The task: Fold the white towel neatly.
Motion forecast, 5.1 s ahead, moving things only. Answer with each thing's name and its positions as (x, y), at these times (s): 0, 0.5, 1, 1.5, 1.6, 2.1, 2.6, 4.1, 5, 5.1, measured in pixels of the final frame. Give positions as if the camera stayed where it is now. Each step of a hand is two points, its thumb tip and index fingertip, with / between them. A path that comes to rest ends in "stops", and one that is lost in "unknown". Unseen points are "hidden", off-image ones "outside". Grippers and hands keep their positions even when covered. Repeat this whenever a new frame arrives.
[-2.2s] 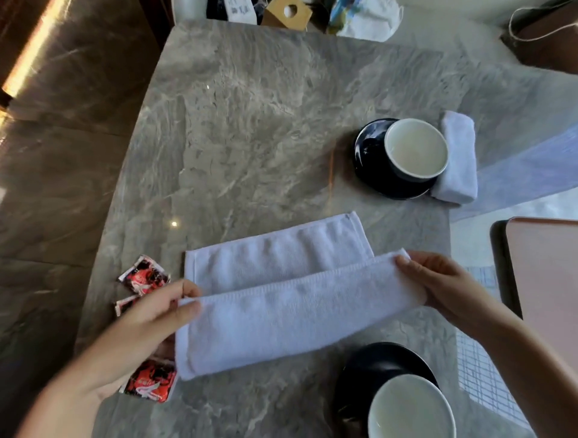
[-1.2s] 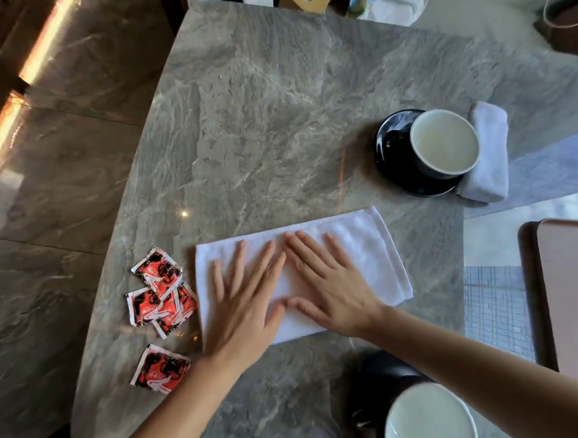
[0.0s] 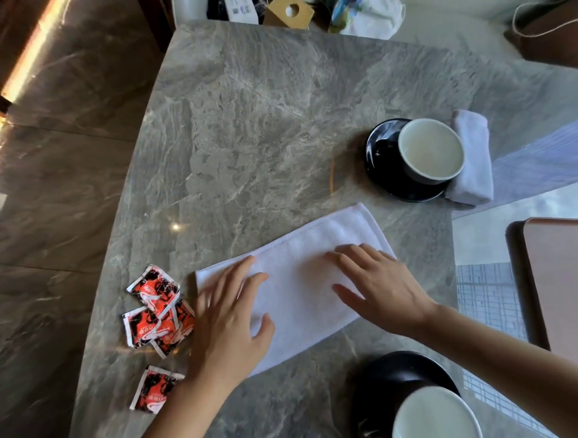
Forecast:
white towel: (294, 283) (295, 264) (295, 263) (297, 261) (297, 261) (302, 254) (330, 272) (318, 257) (317, 250) (327, 256)
left hand: (266, 318)/(267, 282) (307, 417)/(290, 336) (331, 386)/(317, 317) (287, 363)/(290, 338) (288, 366)/(290, 338) (282, 342)/(297, 324) (293, 275)/(304, 275) (328, 293)/(302, 249) (320, 312)/(323, 291) (321, 308)/(326, 290)
right hand: (333, 284)/(328, 257) (286, 241)/(281, 198) (282, 248)/(272, 202) (344, 365)/(340, 339) (346, 358)/(341, 337) (365, 292)/(354, 289) (364, 219)/(360, 220) (328, 233)/(327, 191) (360, 216)/(352, 202) (348, 204)/(350, 183)

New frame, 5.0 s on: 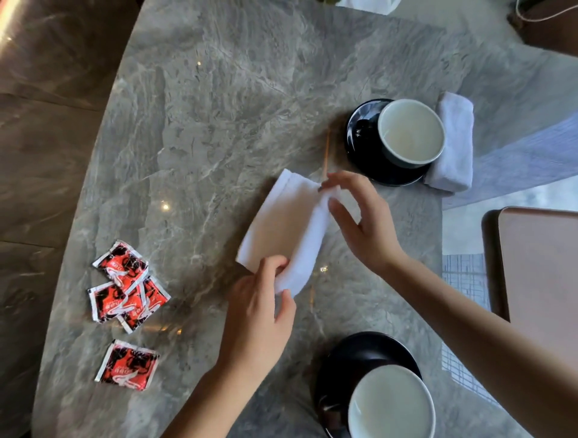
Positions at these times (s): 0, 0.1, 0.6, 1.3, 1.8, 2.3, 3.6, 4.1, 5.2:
white towel: (287, 230) (296, 237) (293, 242) (286, 245) (293, 243) (293, 240) (408, 268) (463, 368) (449, 363)
left hand: (286, 292)/(291, 272) (288, 288)/(293, 271) (272, 279)/(268, 267) (301, 303)/(291, 250) (304, 321)/(291, 252) (302, 316)/(296, 249) (390, 233)/(388, 232) (450, 337)/(432, 324) (467, 325)/(459, 256)
right hand: (333, 198)/(325, 183) (321, 185)/(323, 163) (295, 184)/(297, 168) (294, 180)/(272, 153) (265, 181)/(269, 152) (267, 175)/(274, 144) (414, 279)/(392, 254) (471, 377)/(484, 332) (479, 377)/(492, 320)

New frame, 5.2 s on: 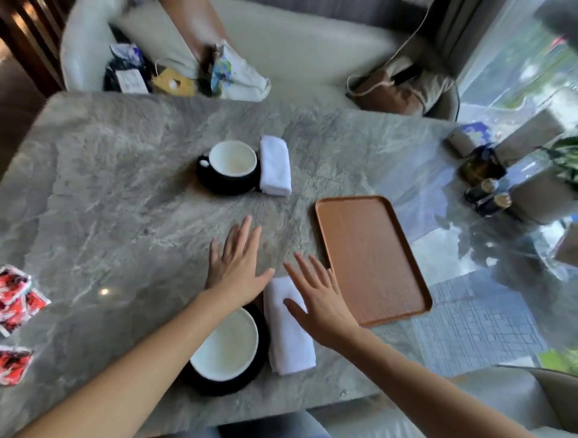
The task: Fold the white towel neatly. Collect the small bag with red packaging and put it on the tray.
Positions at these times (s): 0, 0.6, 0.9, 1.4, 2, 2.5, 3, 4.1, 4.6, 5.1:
small red packet: (13, 366) (13, 366) (13, 366) (10, 361) outside outside outside hidden hidden hidden
small red packet: (11, 284) (11, 284) (11, 284) (11, 284) (11, 284) (11, 284) (11, 284) (11, 284) (6, 291) (48, 280)
small red packet: (34, 303) (34, 303) (34, 303) (30, 302) (56, 305) (2, 316) outside hidden hidden hidden
small red packet: (11, 323) (11, 323) (11, 323) (11, 323) (11, 323) hidden hidden (5, 315) outside outside
left hand: (274, 264)/(257, 221) (109, 251)/(49, 202) (21, 302)/outside (10, 369)/outside outside outside outside outside outside outside
right hand: (284, 296)/(286, 257) (128, 244)/(125, 203) (32, 273)/(29, 230) (10, 315)/(37, 284) (53, 304)/(54, 286) (7, 307)/outside outside (30, 294)/outside outside (35, 274)/(30, 267)

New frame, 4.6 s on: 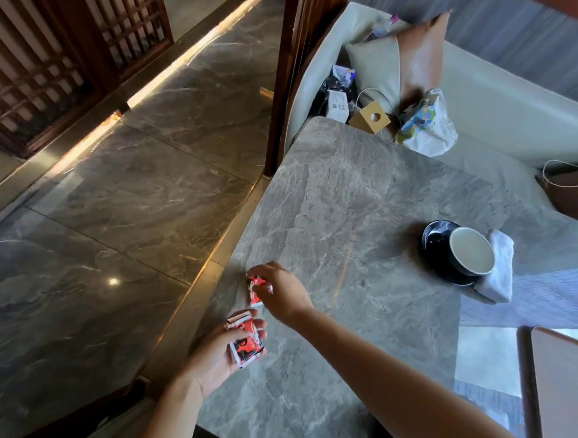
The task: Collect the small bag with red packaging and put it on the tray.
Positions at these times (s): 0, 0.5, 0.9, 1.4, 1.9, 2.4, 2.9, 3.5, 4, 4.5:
small red packet: (257, 290) (279, 289) (277, 316) (265, 338) (270, 335) (334, 334) (463, 363) (551, 362) (546, 348) (540, 345)
small red packet: (246, 345) (244, 341) (256, 336) hidden hidden hidden hidden hidden hidden hidden
left hand: (254, 336)/(260, 317) (244, 336)/(255, 316) (246, 312)/(270, 318) (234, 297)/(278, 309) (263, 309)/(285, 310) (332, 302)/(350, 319) (472, 346)/(510, 373) (576, 340)/(562, 352) (560, 324)/(570, 346) (566, 330)/(553, 339)
right hand: (257, 285)/(247, 273) (283, 288)/(281, 279) (289, 306)/(263, 304) (258, 359)/(240, 298) (258, 365)/(260, 289) (359, 303)/(339, 296) (519, 361)/(493, 354) outside outside/(574, 348) outside/(568, 342)

